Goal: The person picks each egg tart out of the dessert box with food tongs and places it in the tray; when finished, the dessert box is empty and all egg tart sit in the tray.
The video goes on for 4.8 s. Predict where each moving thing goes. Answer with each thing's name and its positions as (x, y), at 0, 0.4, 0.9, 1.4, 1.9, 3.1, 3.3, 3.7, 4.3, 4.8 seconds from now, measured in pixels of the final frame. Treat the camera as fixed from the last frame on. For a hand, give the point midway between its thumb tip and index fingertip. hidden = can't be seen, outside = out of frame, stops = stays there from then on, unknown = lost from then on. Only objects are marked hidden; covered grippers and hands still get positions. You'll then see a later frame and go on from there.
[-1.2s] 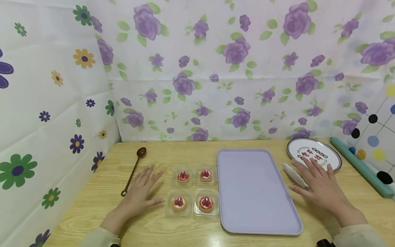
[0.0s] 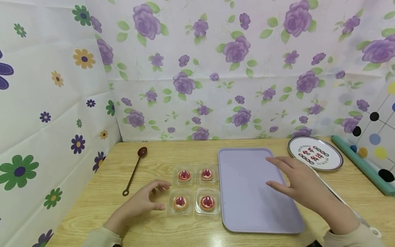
left hand: (167, 193) (168, 196) (170, 199) stops
right hand: (262, 170) (238, 175) (207, 179) (185, 189) (174, 193) (171, 196) (171, 195) (172, 195) (172, 198) (170, 194)

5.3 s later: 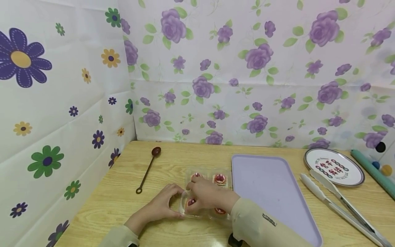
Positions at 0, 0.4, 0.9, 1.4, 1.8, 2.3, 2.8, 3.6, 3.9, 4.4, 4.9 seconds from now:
clear plastic dessert box lid: (193, 202) (192, 203) (192, 201) (197, 194) (202, 197) (204, 210) (201, 227) (193, 238) (189, 240) stops
right hand: (185, 201) (184, 198) (182, 196) (188, 192) (195, 195) (197, 207) (200, 220) (197, 236) (192, 237) stops

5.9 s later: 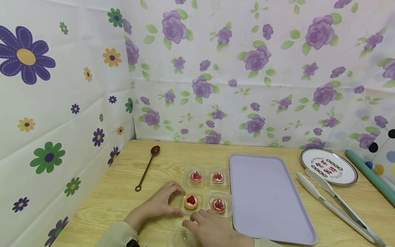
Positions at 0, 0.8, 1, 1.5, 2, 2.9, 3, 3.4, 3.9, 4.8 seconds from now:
left hand: (183, 201) (183, 201) (183, 201) (182, 197) (191, 192) (207, 196) (208, 197) (208, 200) (209, 202) (208, 197)
right hand: (183, 234) (182, 232) (182, 232) (189, 222) (203, 202) (211, 200) (211, 200) (212, 201) (212, 200) (219, 192)

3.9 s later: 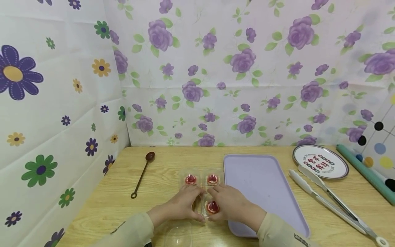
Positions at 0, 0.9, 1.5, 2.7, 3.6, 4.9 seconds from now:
clear plastic dessert box lid: (214, 206) (213, 201) (212, 199) (216, 218) (215, 232) (213, 237)
left hand: (204, 204) (202, 199) (205, 198) (211, 214) (208, 228) (208, 231)
right hand: (206, 202) (211, 193) (217, 193) (222, 210) (220, 225) (219, 230)

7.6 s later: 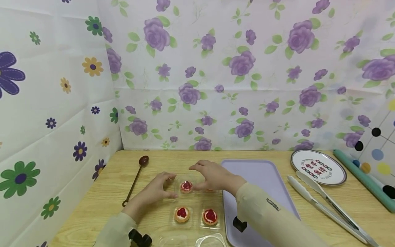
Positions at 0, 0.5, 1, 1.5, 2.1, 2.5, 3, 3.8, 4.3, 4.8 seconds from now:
clear plastic dessert box lid: (186, 186) (186, 186) (186, 185) (186, 185) (186, 185) (186, 185) (187, 182) (190, 172) (192, 170) (190, 166)
left hand: (176, 183) (177, 183) (177, 185) (177, 185) (177, 185) (177, 186) (178, 185) (178, 182) (185, 174) (185, 165)
right hand: (188, 176) (185, 178) (179, 180) (178, 181) (178, 182) (176, 182) (178, 179) (191, 170) (194, 166) (193, 161)

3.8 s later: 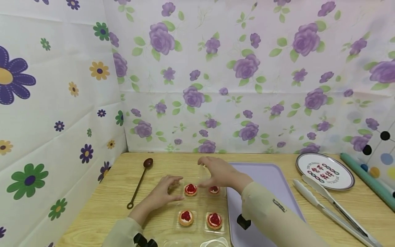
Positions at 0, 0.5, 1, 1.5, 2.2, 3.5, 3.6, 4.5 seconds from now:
clear plastic dessert box lid: (194, 174) (196, 173) (194, 169) (195, 165) (193, 170) stops
left hand: (182, 185) (189, 177) (189, 168) (188, 162) (185, 167) (189, 164) (192, 167) (201, 183)
right hand: (195, 173) (199, 169) (197, 164) (198, 159) (197, 167) (203, 162) (205, 164) (209, 179)

